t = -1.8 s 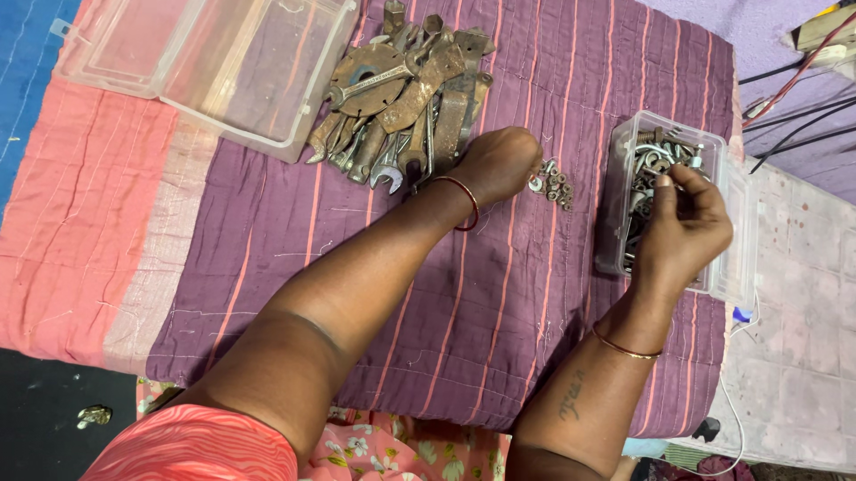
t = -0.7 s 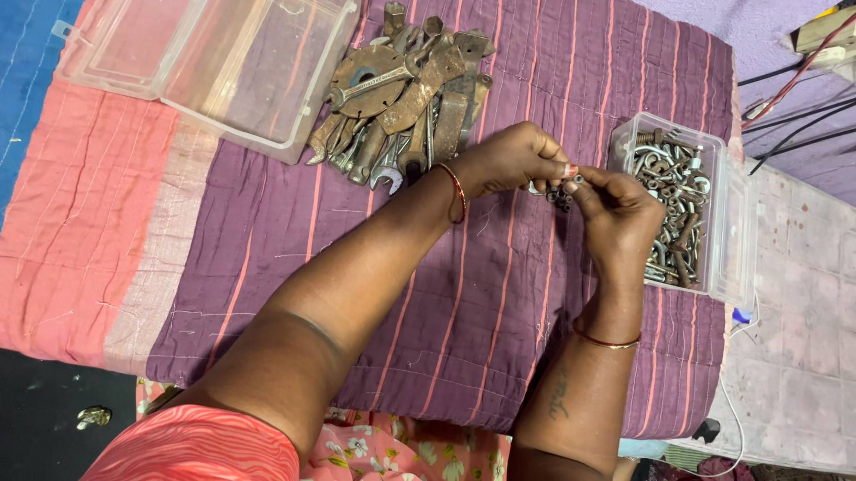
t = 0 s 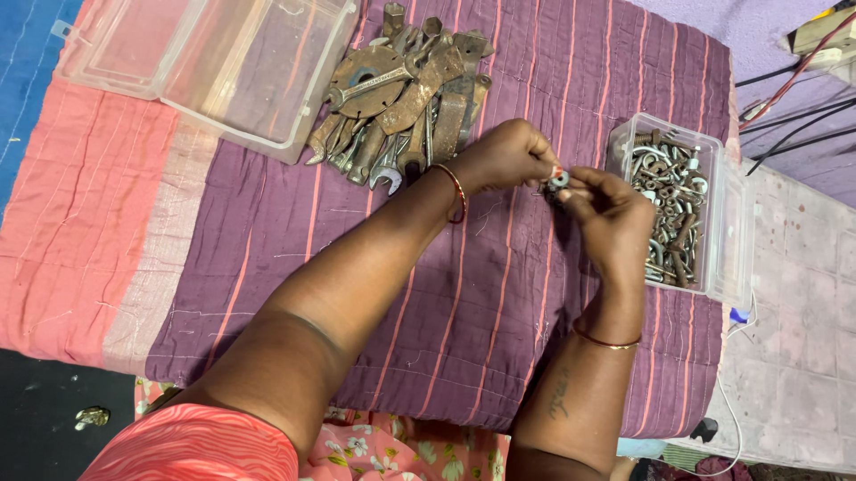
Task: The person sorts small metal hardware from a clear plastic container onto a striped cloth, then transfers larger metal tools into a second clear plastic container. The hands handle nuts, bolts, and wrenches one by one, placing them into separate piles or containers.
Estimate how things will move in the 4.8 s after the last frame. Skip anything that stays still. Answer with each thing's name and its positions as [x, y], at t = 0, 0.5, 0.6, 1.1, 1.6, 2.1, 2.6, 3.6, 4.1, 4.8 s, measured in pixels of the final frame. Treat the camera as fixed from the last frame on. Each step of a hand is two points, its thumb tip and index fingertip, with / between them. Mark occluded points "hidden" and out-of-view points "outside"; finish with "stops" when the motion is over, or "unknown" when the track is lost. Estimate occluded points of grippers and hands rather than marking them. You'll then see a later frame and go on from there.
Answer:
left hand: [552, 174]/[553, 175] [530, 183]/[523, 185] [533, 181]/[527, 180] [559, 181]/[556, 181] [530, 177]/[539, 182] [526, 186]/[525, 186] [566, 168]/[572, 171] [536, 174]/[542, 176] [577, 181]/[580, 183] [544, 191]/[552, 191]
right hand: [569, 194]/[575, 173] [687, 187]/[713, 178] [698, 186]/[724, 178] [573, 189]/[580, 178] [671, 180]/[687, 171] [607, 179]/[618, 167] [573, 182]/[578, 171] [632, 175]/[638, 170] [582, 193]/[591, 173] [735, 210]/[748, 203]

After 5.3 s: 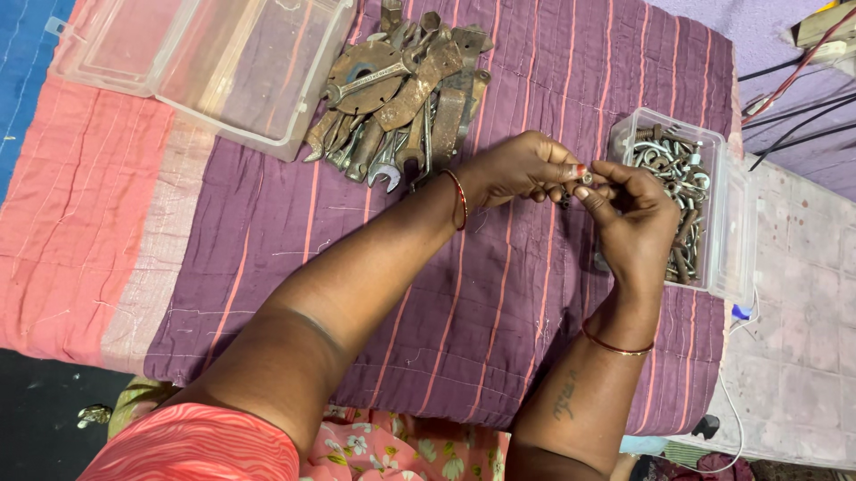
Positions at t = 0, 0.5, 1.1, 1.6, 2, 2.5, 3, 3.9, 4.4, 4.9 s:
left hand: [579, 174]/[580, 186] [573, 175]/[584, 176] [560, 189]/[562, 185] [553, 174]/[558, 169] [539, 162]/[548, 162] [547, 169]/[548, 175] [538, 181]/[525, 181] [519, 174]/[522, 175] [563, 184]/[551, 185] [550, 172]/[548, 177]
right hand: [577, 191]/[595, 166] [594, 186]/[608, 166] [700, 203]/[727, 191] [560, 215]/[569, 201] [539, 194]/[550, 178] [600, 178]/[611, 157] [688, 188]/[702, 180] [660, 179]/[685, 167] [624, 170]/[646, 161] [581, 193]/[591, 174]

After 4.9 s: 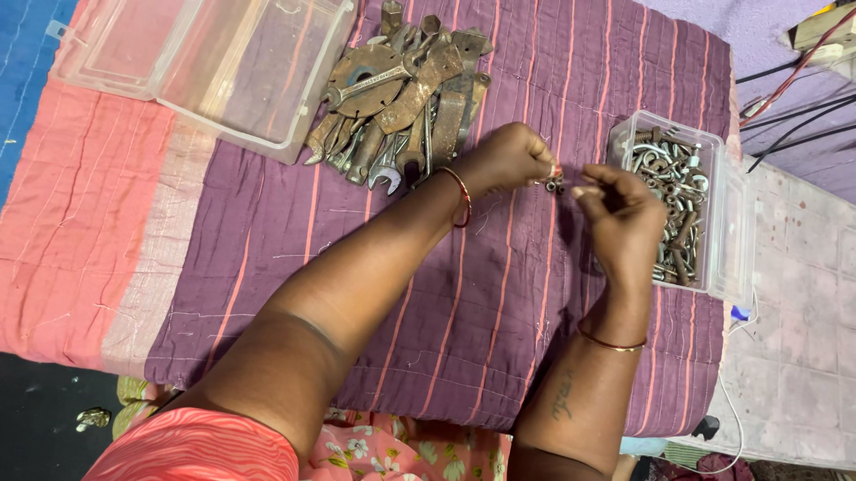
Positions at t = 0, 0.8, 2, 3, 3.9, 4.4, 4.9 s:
left hand: [548, 173]/[546, 178] [535, 173]/[543, 176] [529, 173]/[524, 178] [560, 167]/[560, 167] [572, 169]/[572, 179] [537, 157]/[537, 162] [576, 170]/[573, 178]
right hand: [578, 194]/[588, 174] [743, 205]/[759, 202] [645, 191]/[661, 176] [587, 184]/[592, 174] [588, 182]/[599, 170] [626, 176]/[651, 162] [611, 182]/[625, 169]

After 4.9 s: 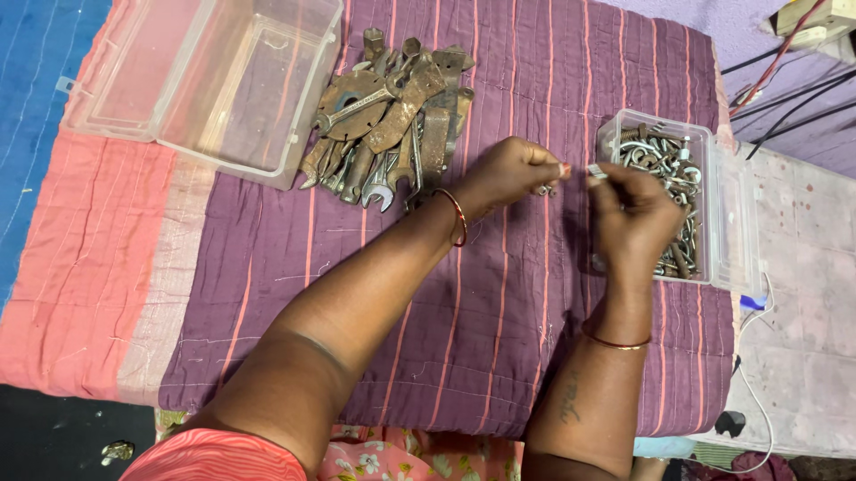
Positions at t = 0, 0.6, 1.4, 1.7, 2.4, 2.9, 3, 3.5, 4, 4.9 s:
left hand: [560, 174]/[559, 182] [539, 180]/[533, 181] [558, 172]/[554, 172] [519, 185]/[518, 181] [535, 170]/[546, 155] [544, 161]/[535, 176] [553, 161]/[552, 176] [543, 188]/[555, 171] [548, 174]/[545, 178] [552, 174]/[546, 185]
right hand: [595, 182]/[606, 168] [565, 196]/[571, 178] [592, 180]/[602, 166] [662, 180]/[694, 167] [667, 187]/[692, 169] [563, 192]/[571, 167] [553, 190]/[564, 166] [683, 184]/[711, 176] [574, 186]/[584, 166] [573, 191]/[583, 169]

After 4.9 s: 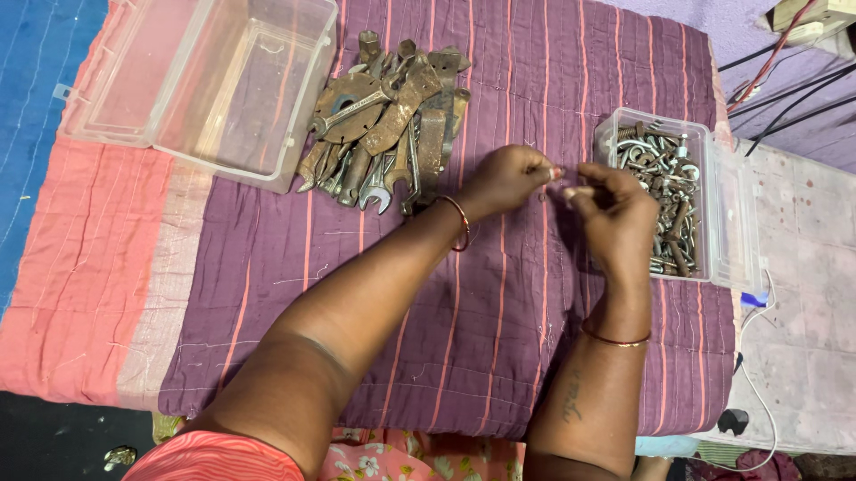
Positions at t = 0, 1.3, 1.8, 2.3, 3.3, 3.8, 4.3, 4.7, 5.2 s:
silver open-ended wrench: [353, 108] [353, 108] [353, 108] [353, 108] [353, 108] [296, 86] [281, 77] [266, 69] [244, 129]
left hand: [553, 175]/[547, 186] [568, 174]/[549, 192] [564, 196]/[548, 196] [561, 212]/[545, 210] [422, 213]/[419, 202] [286, 65]/[286, 59] [370, 146]/[375, 130] [256, 90]/[263, 54] [337, 134]/[349, 109]
right hand: [574, 192]/[584, 169] [649, 180]/[677, 165] [610, 184]/[665, 164] [648, 138]/[688, 122] [486, 162]/[511, 117] [352, 159]/[374, 119] [396, 144]/[404, 97] [477, 129]/[477, 116] [470, 132]/[471, 121]

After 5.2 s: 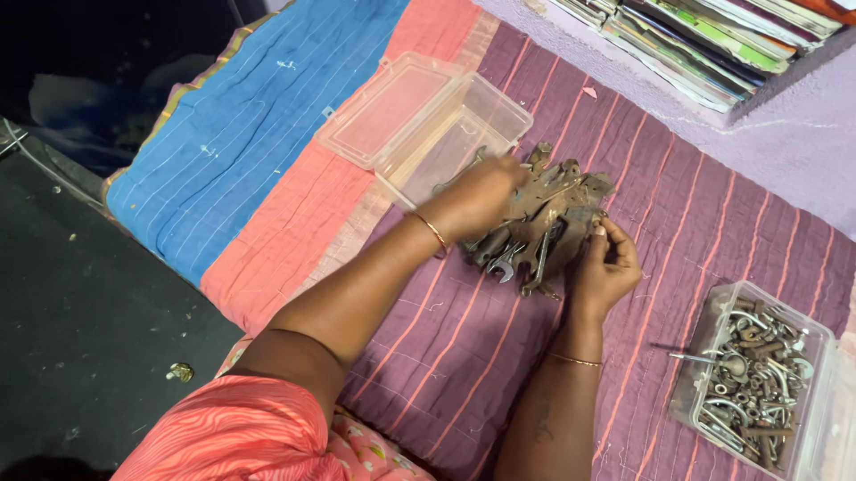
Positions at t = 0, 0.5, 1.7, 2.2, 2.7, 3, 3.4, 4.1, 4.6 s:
rusty round cutting disc: [524, 195] [508, 169] [447, 147] [436, 148] stops
flat rusty metal blade: hidden hidden hidden [546, 203] [523, 141] [469, 170] [467, 170] stops
long rusty metal tool: hidden hidden hidden hidden hidden [516, 181] [516, 181] [551, 169] [568, 178]
left hand: [503, 192]/[519, 178] [499, 164]/[508, 150] [451, 162]/[451, 165] [517, 224]/[521, 229] [493, 174]/[501, 162] [444, 175]/[450, 170] [507, 189]/[509, 184] [519, 195]/[543, 178] [550, 200]/[561, 184]
right hand: [601, 226]/[605, 218] [606, 228]/[609, 220] [596, 224]/[600, 216] [593, 223]/[597, 215] [594, 225]/[597, 217] [594, 225]/[598, 216] [592, 222]/[598, 214] [593, 210]/[597, 201] [559, 210]/[558, 196]

